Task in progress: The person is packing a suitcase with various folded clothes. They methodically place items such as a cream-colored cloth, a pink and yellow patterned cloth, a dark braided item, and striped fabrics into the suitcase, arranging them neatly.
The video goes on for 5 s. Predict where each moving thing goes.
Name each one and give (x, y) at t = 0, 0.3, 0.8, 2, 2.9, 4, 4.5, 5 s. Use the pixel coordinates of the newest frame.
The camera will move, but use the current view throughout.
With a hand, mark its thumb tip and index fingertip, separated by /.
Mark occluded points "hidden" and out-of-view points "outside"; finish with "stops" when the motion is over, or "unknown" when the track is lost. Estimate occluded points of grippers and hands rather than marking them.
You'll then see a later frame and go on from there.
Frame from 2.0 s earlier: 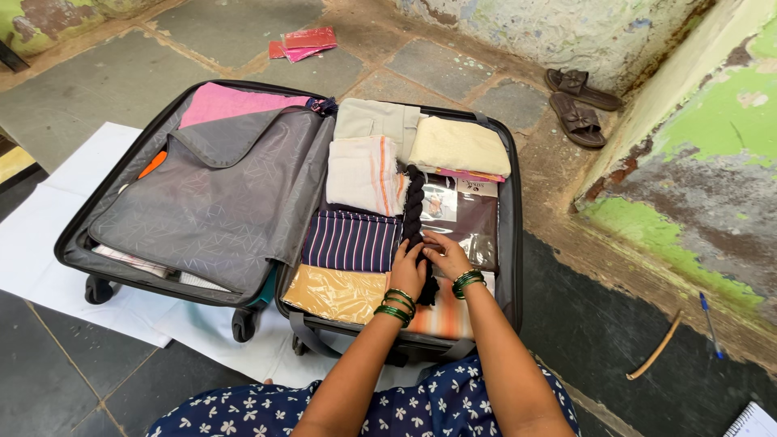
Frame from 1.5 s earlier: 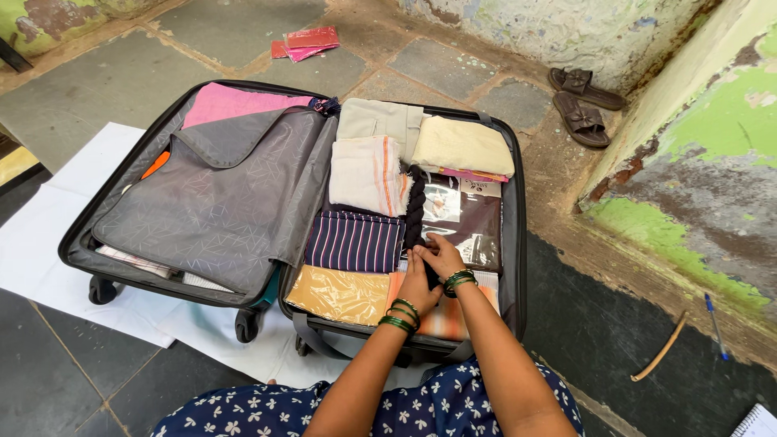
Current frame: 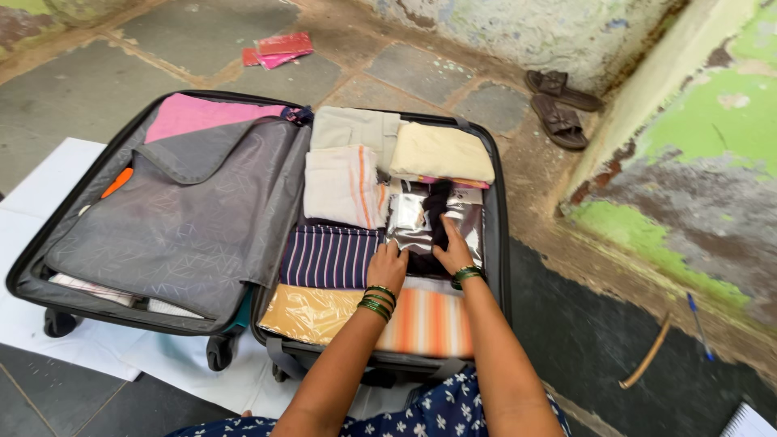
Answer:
black braided cloth: (437, 218) (419, 220) (417, 219) (402, 201) (418, 195) (396, 199) (414, 210) (418, 221)
left hand: (399, 259)/(403, 253) (395, 243)/(395, 241) (389, 213)/(387, 194) (409, 254)/(382, 208) (375, 225)/(358, 183) (400, 243)/(376, 195) (398, 242)/(389, 206) (397, 244)/(392, 207)
right hand: (436, 247)/(445, 212) (418, 254)/(433, 216) (414, 258)/(435, 222) (414, 234)/(415, 202) (395, 245)/(425, 202) (396, 225)/(407, 205) (413, 223)/(423, 202) (448, 229)/(454, 207)

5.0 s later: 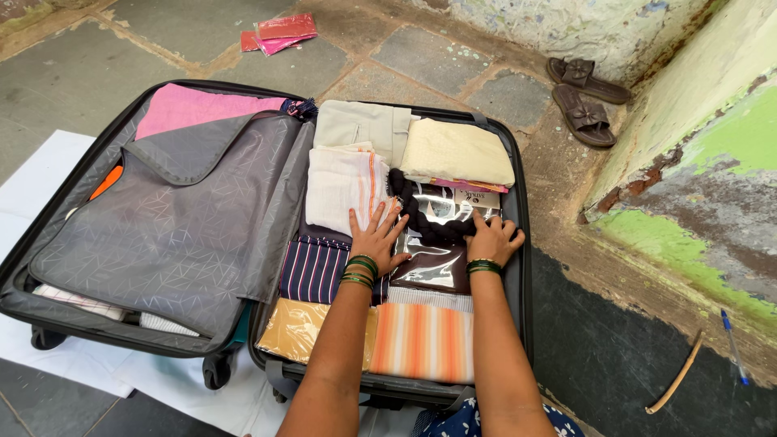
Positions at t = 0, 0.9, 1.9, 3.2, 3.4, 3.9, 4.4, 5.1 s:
black braided cloth: (435, 231) (454, 184) (460, 193) (451, 222) stops
orange and white striped cloth: (425, 342) (425, 342) (425, 342) (425, 342) (425, 342) (425, 342) (425, 342) (444, 352)
left hand: (411, 255)/(407, 214) (449, 217)/(447, 184) (444, 243)/(418, 216) (335, 349)/(320, 302) (296, 365)/(279, 320) (305, 361)/(294, 329) (378, 360)/(373, 322) (388, 335)/(370, 310)
right hand: (466, 238)/(474, 215) (459, 213)/(481, 193) (472, 229)/(509, 207) (397, 339)/(399, 306) (369, 338)/(376, 309) (385, 340)/(392, 306) (437, 377)/(419, 334) (433, 374)/(410, 334)

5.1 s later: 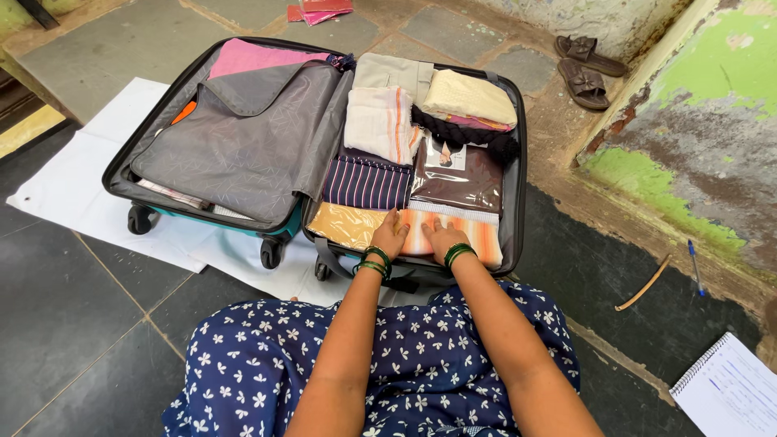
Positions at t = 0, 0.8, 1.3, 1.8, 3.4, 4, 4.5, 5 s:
orange and white striped cloth: (449, 237) (466, 201) (426, 209) (417, 239) (370, 232) (377, 227) (411, 207) (440, 188)
left hand: (406, 225)/(392, 208) (415, 201)/(407, 184) (400, 205)/(398, 193) (411, 237)/(377, 215) (348, 232)/(349, 221) (352, 226)/(351, 202) (392, 200)/(376, 165) (431, 201)/(403, 149)
right hand: (439, 253)/(424, 223) (491, 199)/(479, 181) (462, 198)/(440, 193) (432, 225)/(419, 216) (364, 190)/(369, 186) (390, 205)/(394, 187) (437, 194)/(431, 177) (461, 194)/(464, 173)

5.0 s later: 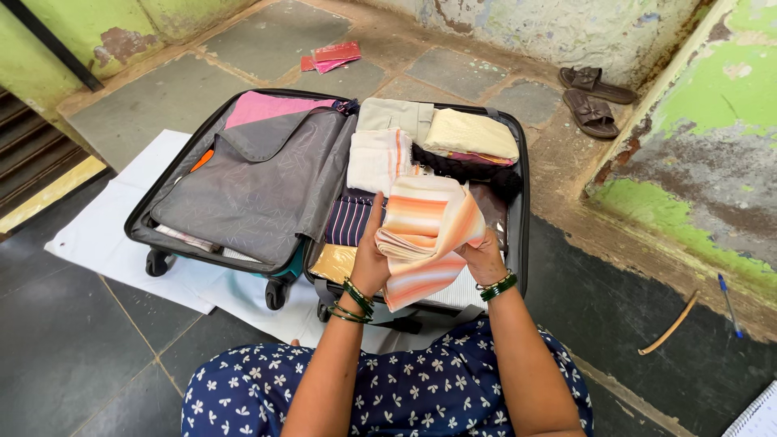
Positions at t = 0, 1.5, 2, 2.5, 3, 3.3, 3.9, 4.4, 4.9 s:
orange and white striped cloth: (427, 237) (415, 271) (424, 228) (417, 204) (441, 239) (458, 227) (465, 202) stops
left hand: (416, 251)/(387, 200) (383, 254)/(384, 233) (403, 218)/(388, 181) (404, 209)/(368, 183) (382, 234)/(376, 225) (423, 238)/(419, 207) (424, 211)/(430, 191) (441, 216)/(430, 196) (455, 218)/(436, 191)
right hand: (451, 241)/(454, 219) (436, 248)/(446, 218) (446, 250)/(440, 238) (477, 222)/(462, 216) (487, 236)/(482, 231) (498, 228)/(510, 214) (500, 218)/(502, 200) (485, 212)/(494, 198) (466, 214)/(487, 198)

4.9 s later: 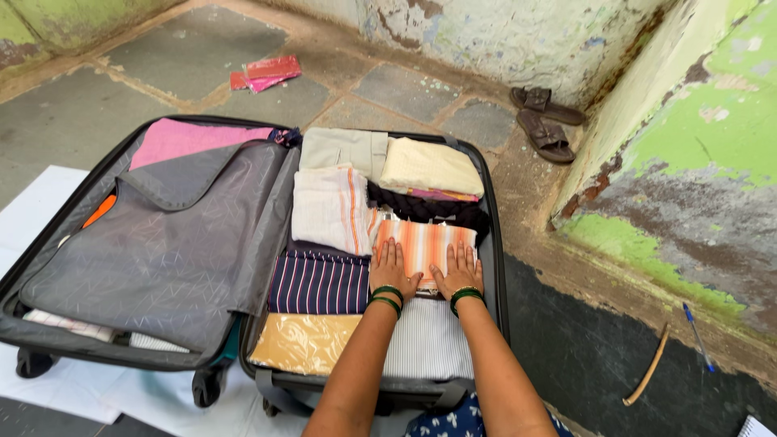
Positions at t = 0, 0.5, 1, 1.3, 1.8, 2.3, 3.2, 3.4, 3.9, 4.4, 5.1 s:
white towel with orange border: (331, 209) (331, 209) (331, 209) (331, 209) (331, 209) (331, 209) (325, 214) (308, 255) (357, 325) (361, 321) (453, 275)
left hand: (420, 273)/(396, 241) (421, 266)/(396, 238) (417, 283)/(396, 255) (415, 320)/(394, 288) (385, 345)/(377, 300) (310, 336)/(289, 292) (305, 274)/(282, 250) (286, 268)/(276, 250) (316, 335)/(308, 284) (366, 380)/(360, 323) (348, 335)/(336, 295)
right hand: (430, 266)/(451, 245) (429, 256)/(450, 236) (435, 267)/(449, 247) (438, 284)/(449, 260) (433, 327)/(443, 288) (370, 339)/(365, 301) (324, 243)/(315, 218) (330, 263)/(326, 249) (372, 300)/(367, 289) (392, 319)/(387, 304) (457, 278)/(466, 267)

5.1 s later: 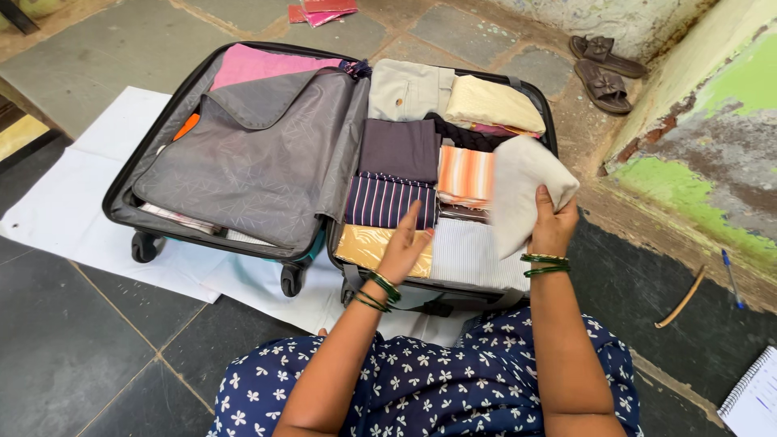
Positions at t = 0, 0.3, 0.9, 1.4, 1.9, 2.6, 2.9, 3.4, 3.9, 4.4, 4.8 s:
white towel with orange border: (529, 188) (468, 240) (461, 237) (431, 238) (444, 239) (441, 240) (448, 236) stops
left hand: (431, 234)/(418, 202) (431, 242)/(417, 219) (465, 265)/(468, 234) (376, 246)/(343, 236) (394, 250)/(358, 225) (421, 216)/(418, 208) (423, 202)/(418, 196) (449, 234)/(444, 216) (439, 240)/(436, 212) (443, 240)/(436, 212) (439, 227)/(431, 205)
right hand: (536, 188)/(544, 180) (465, 271)/(458, 251) (503, 236)/(503, 232) (481, 247)/(500, 248) (497, 235)/(494, 231) (465, 237)/(466, 213) (476, 224)/(485, 218) (479, 222)/(490, 218) (437, 242)/(452, 218) (485, 246)/(518, 239) (498, 225)/(498, 228)

